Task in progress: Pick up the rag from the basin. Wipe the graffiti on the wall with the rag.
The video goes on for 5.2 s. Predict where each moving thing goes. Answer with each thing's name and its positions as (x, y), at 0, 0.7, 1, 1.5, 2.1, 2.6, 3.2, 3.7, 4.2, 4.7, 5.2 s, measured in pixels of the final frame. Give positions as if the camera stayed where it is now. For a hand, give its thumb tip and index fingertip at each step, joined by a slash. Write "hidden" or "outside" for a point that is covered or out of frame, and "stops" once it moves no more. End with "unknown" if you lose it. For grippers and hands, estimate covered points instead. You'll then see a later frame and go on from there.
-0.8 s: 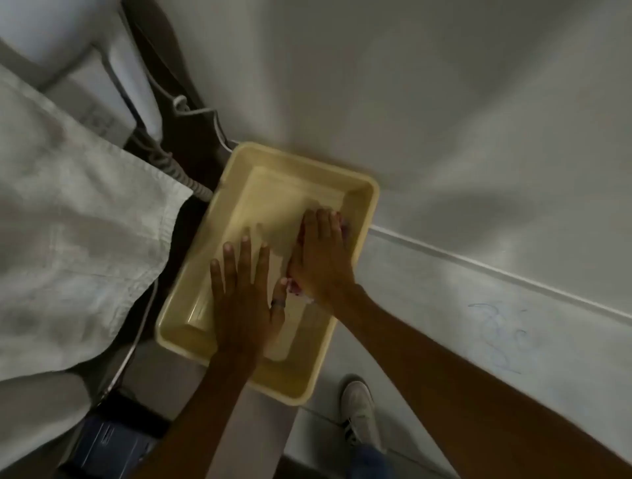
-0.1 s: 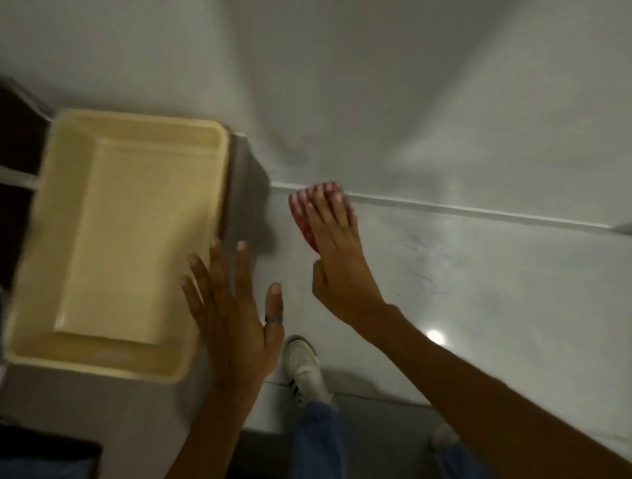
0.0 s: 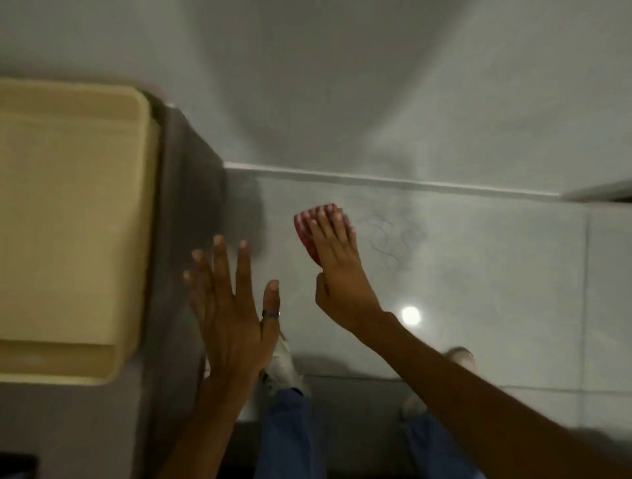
red and white checkered rag: (323, 233) (403, 286) (417, 268) (407, 271) (379, 261) (387, 245) (412, 241) (393, 217) (364, 221) (376, 223) (410, 227)
left hand: (273, 278)/(233, 241) (346, 283)/(335, 260) (344, 269)/(336, 249) stops
right hand: (331, 270)/(318, 213) (392, 302)/(402, 277) (399, 274)/(416, 259) (391, 278)/(401, 258) (370, 277)/(372, 255) (374, 256)/(381, 235) (401, 251)/(408, 229) (384, 226)/(391, 204) (355, 231)/(359, 210) (361, 231)/(371, 211) (393, 232)/(410, 216)

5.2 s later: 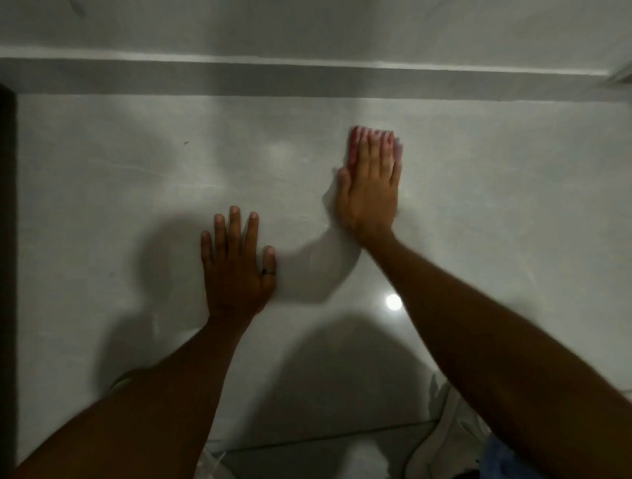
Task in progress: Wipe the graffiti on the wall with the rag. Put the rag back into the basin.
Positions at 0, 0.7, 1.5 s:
red and white checkered rag: (373, 154) (357, 190) hidden
right hand: (344, 167)/(370, 134) (345, 222)/(346, 175) unknown

